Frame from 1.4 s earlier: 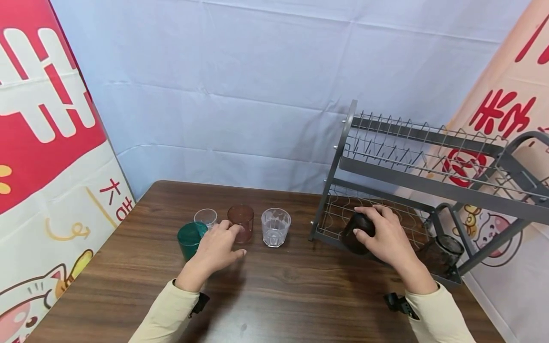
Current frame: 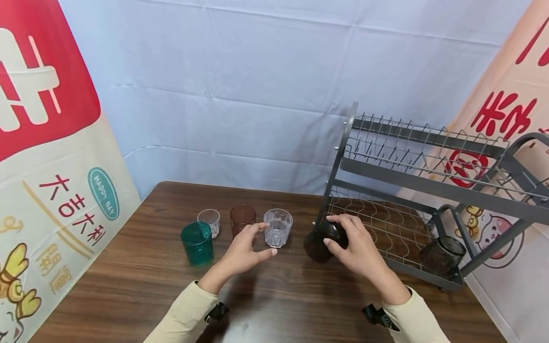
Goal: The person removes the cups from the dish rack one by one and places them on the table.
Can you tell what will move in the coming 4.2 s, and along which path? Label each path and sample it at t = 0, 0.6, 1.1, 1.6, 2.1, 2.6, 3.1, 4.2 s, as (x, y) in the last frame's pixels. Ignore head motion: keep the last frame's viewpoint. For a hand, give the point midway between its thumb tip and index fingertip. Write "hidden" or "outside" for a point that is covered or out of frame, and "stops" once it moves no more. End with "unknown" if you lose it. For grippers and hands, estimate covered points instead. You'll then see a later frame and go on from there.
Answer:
dark brown-green cup: (325, 241) (313, 235) (303, 237) (296, 239) (295, 240) (292, 242) (281, 247) (260, 247)
right hand: (333, 229) (327, 225) (323, 225) (319, 229) (319, 231) (318, 232) (311, 250) (323, 257)

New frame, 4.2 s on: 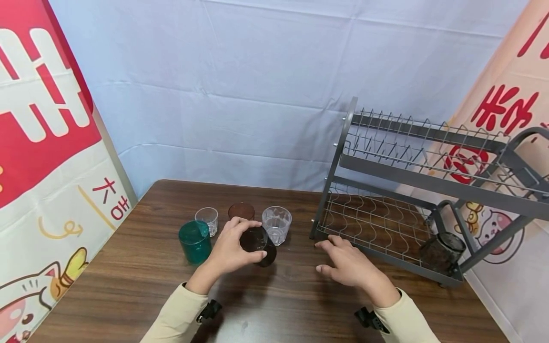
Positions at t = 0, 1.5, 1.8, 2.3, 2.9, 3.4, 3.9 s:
dark brown-green cup: (258, 246) (238, 246) (237, 246) stops
left hand: (270, 239) (253, 240) (251, 239) (251, 237) (250, 237) (254, 236) (260, 237)
right hand: (322, 255) (359, 249) (367, 247) (375, 246) (383, 245) (388, 244) (394, 243)

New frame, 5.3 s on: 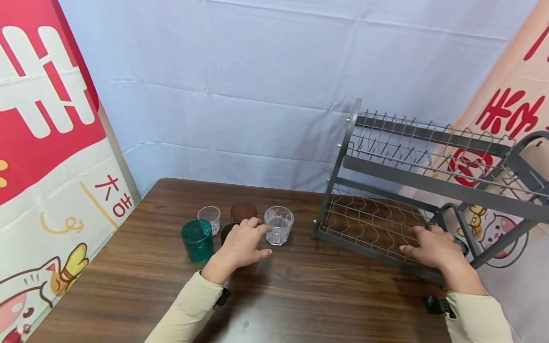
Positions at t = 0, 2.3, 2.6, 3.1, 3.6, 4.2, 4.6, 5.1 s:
smoky gray faceted glass: (451, 250) (443, 246) (440, 244) (436, 239) (419, 235) (404, 233) (393, 235) (380, 234)
left hand: (278, 239) (294, 249) (296, 244) (302, 243) (311, 242) (313, 237) (315, 233) (321, 231)
right hand: (412, 239) (438, 243) (441, 239) (438, 235) (424, 229) (411, 225) (403, 226) (391, 226)

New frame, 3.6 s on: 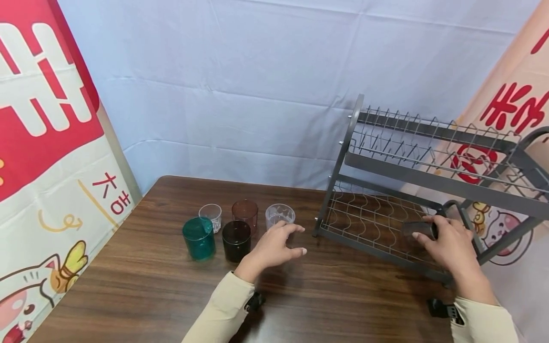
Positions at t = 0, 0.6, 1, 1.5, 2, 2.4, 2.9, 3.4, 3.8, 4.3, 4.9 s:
smoky gray faceted glass: (420, 233) (406, 232) (395, 233) (381, 232) (370, 234) (363, 234) (352, 238) (345, 239) (344, 241) (335, 244) (312, 246)
left hand: (312, 240) (315, 235) (317, 231) (322, 229) (333, 236) (337, 233) (341, 232) (346, 235) (347, 237) (339, 239) (321, 241)
right hand: (426, 227) (413, 223) (406, 224) (393, 224) (384, 226) (379, 226) (366, 229) (359, 231) (360, 234) (358, 238) (349, 246)

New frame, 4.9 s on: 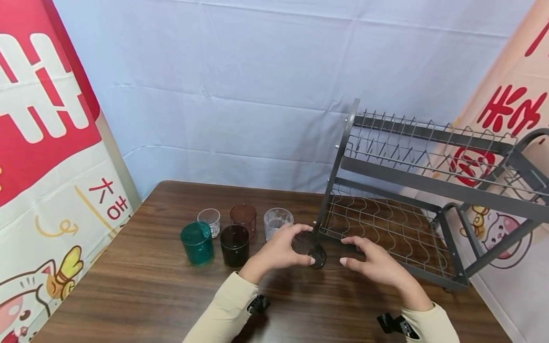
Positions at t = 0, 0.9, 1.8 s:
smoky gray faceted glass: (310, 250) (282, 249) (277, 249)
left hand: (319, 244) (298, 246) (294, 250)
right hand: (347, 249) (333, 257) (325, 259)

